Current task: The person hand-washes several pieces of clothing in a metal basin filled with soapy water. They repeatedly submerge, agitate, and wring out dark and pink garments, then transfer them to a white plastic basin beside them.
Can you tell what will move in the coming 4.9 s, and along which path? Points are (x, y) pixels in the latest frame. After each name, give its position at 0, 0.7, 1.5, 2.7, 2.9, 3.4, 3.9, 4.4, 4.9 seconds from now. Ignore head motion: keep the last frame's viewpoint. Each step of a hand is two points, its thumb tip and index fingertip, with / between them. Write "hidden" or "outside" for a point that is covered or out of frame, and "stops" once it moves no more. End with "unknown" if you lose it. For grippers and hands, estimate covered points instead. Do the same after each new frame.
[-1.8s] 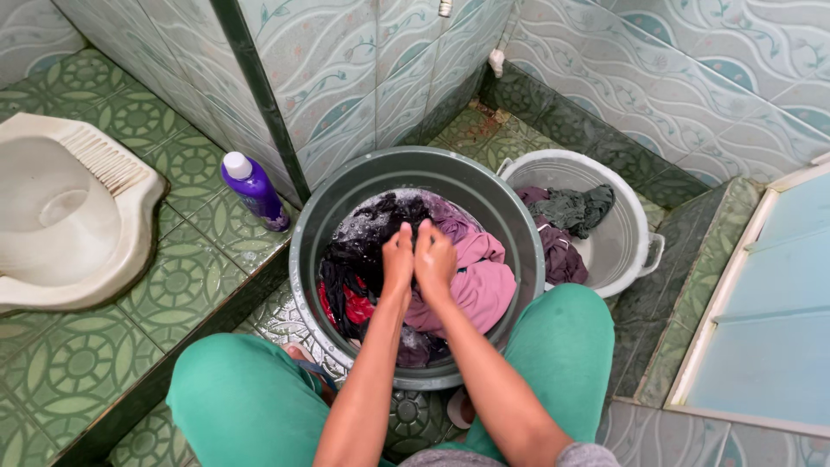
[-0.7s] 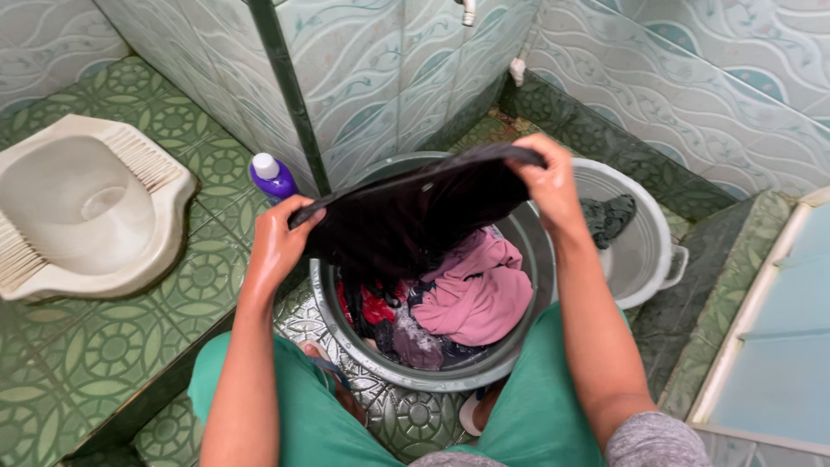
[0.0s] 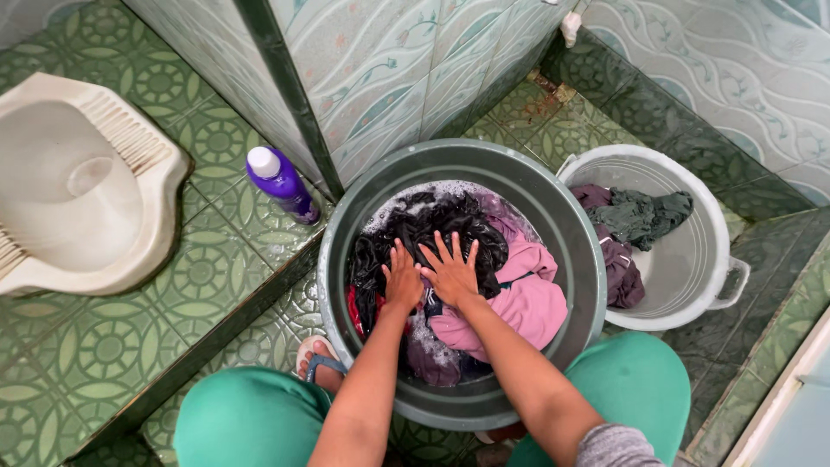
black garment: (431, 241) (420, 243) (436, 221) (414, 233) (434, 240) (419, 228) (419, 228) (439, 235) (427, 239)
left hand: (419, 267)/(407, 245) (402, 255)/(398, 251) (390, 206)/(404, 192) (433, 241)/(452, 228) (415, 250)/(430, 251) (417, 201)/(429, 221) (439, 223)/(452, 243) (408, 220)/(402, 231) (414, 264)/(404, 246)
right hand: (422, 270)/(422, 245) (428, 241)/(429, 241) (471, 206)/(480, 201) (453, 230)/(459, 230) (502, 183)/(505, 181) (442, 229)/(446, 238) (473, 205)/(469, 216) (491, 196)/(494, 202) (430, 256)/(439, 229)

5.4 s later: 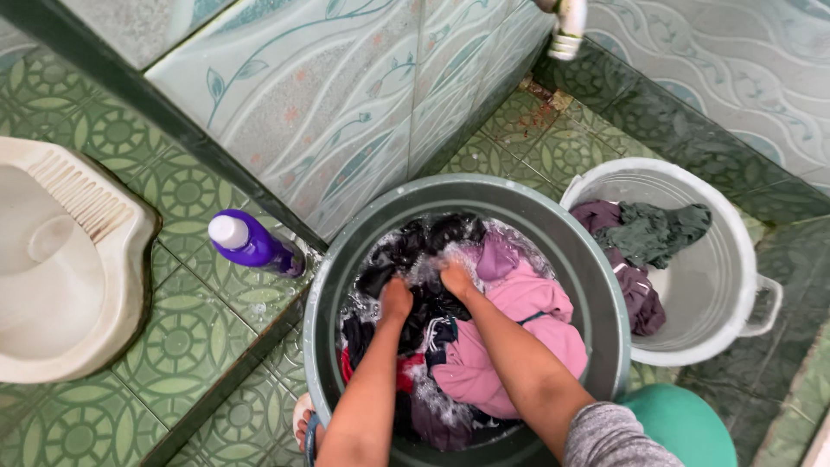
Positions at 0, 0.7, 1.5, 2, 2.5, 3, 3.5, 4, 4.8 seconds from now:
black garment: (420, 270) (416, 264) (420, 267) (412, 270) (427, 312) (430, 333) (431, 328) (427, 351) (421, 307)
left hand: (406, 278)/(406, 274) (441, 306)/(454, 316) (432, 296)/(432, 305) (406, 272)/(406, 270) (430, 306)/(424, 287) (411, 274)/(421, 277) (399, 283)/(416, 275) (417, 250)/(439, 243) (453, 245)/(468, 258)
right hand: (436, 255)/(434, 249) (447, 283)/(449, 278) (441, 265)/(445, 264) (413, 340)/(419, 333) (436, 262)/(434, 257) (450, 264)/(444, 276) (449, 265)/(440, 251) (430, 312)/(460, 260) (473, 262)/(466, 277)

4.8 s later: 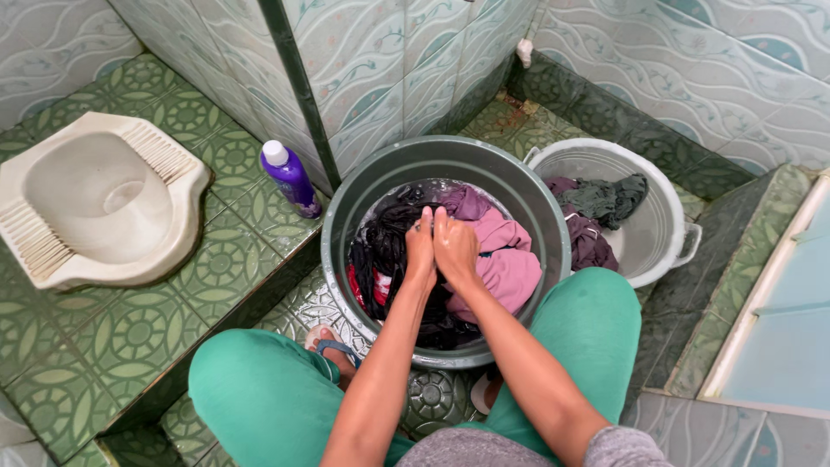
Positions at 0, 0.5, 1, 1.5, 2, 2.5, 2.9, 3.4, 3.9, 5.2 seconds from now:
black garment: (405, 259) (405, 253) (403, 250) (400, 248) (411, 262) (407, 272) (414, 276) (418, 288) (417, 288) (424, 237)
left hand: (428, 213)/(441, 225) (414, 239)/(418, 248) (390, 241)/(402, 241) (386, 245)/(383, 265) (417, 249)/(427, 261) (393, 246)/(403, 247) (413, 253)/(422, 263) (396, 245)/(404, 253) (392, 235)/(399, 260) (352, 202)/(344, 201)
right hand: (440, 212)/(437, 231) (436, 250)/(422, 265) (419, 240)/(418, 252) (397, 254)/(399, 260) (420, 222)/(419, 226) (409, 244)/(413, 253) (412, 240)/(416, 242) (412, 250)/(420, 259) (407, 242)/(425, 216) (525, 130)/(537, 126)

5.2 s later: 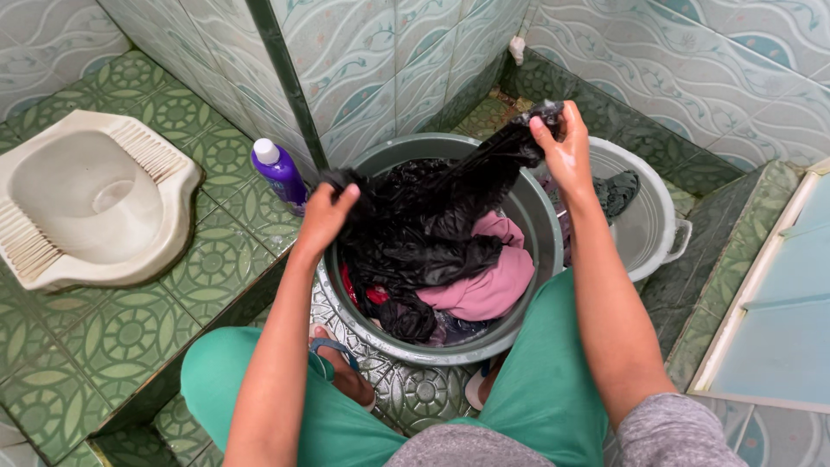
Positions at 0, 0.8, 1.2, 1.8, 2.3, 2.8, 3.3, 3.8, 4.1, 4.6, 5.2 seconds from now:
black garment: (425, 227) (425, 219) (413, 234) (422, 251) (428, 275) (428, 259) (423, 234) (425, 247) (425, 264) (420, 269) (423, 225)
left hand: (354, 191)/(346, 189) (368, 169)/(366, 170) (404, 158)/(401, 163) (397, 236)/(397, 219) (411, 268)/(403, 247) (410, 255)/(407, 246) (400, 258)/(408, 257) (399, 244)/(402, 261) (394, 240)/(403, 257) (394, 234)/(416, 248) (403, 192)/(387, 195)
right hand: (530, 120)/(541, 117) (564, 110)/(566, 106) (450, 190)/(446, 142) (434, 218)/(424, 203) (426, 254)/(426, 242) (437, 232)/(434, 226) (405, 248)/(412, 259) (404, 256)/(406, 248) (418, 233)/(422, 241) (407, 256)/(419, 239) (449, 181)/(447, 181)

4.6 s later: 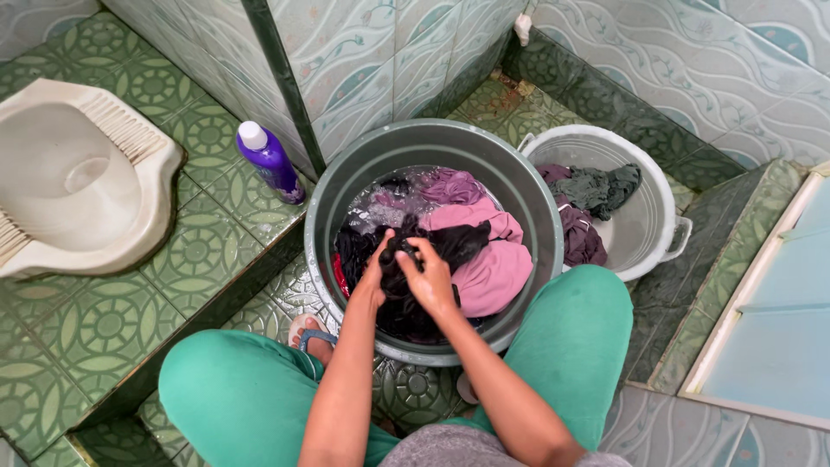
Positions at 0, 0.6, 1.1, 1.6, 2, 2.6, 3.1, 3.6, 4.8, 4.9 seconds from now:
black garment: (415, 270) (418, 226) (412, 242) (409, 228) (413, 138) (405, 227) (410, 250) (402, 247) stops
left hand: (388, 232)/(410, 247) (397, 192)/(381, 194) (407, 204)/(386, 199) (353, 197)/(355, 189) (348, 78)/(340, 57) (393, 260)/(389, 228) (388, 267)/(393, 243) (386, 256)/(391, 242) (381, 251)/(379, 254) (383, 251)/(386, 263)
right hand: (401, 258)/(414, 239) (445, 180)/(443, 179) (436, 212)/(434, 197) (469, 185)/(476, 182) (508, 64)/(501, 59) (419, 250)/(419, 229) (414, 244)/(417, 230) (418, 243)/(425, 250) (404, 243)/(408, 259) (404, 240)/(405, 252)

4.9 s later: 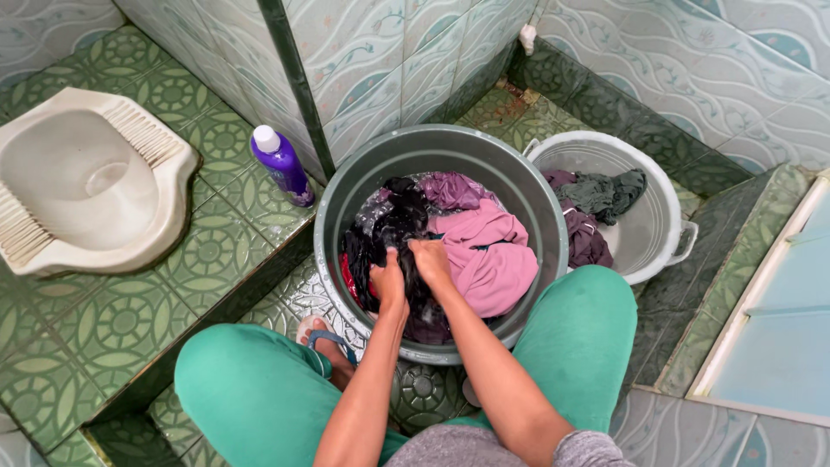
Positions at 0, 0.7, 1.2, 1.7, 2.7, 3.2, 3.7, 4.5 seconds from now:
black garment: (407, 249) (421, 266) (419, 282) (427, 242) (443, 235) (441, 224) (443, 228) (431, 254)
left hand: (392, 250)/(395, 262) (406, 224)/(411, 227) (397, 229)/(417, 238) (397, 174)/(401, 176) (427, 246)/(424, 235) (410, 234)/(417, 252) (427, 242)/(410, 256) (411, 215)/(413, 221)
right hand: (414, 239)/(414, 251) (436, 229)/(433, 240) (405, 250)/(420, 230) (444, 178)/(442, 184) (436, 228)/(430, 230) (397, 278)/(401, 285) (425, 231)/(429, 226) (430, 228)/(433, 223)

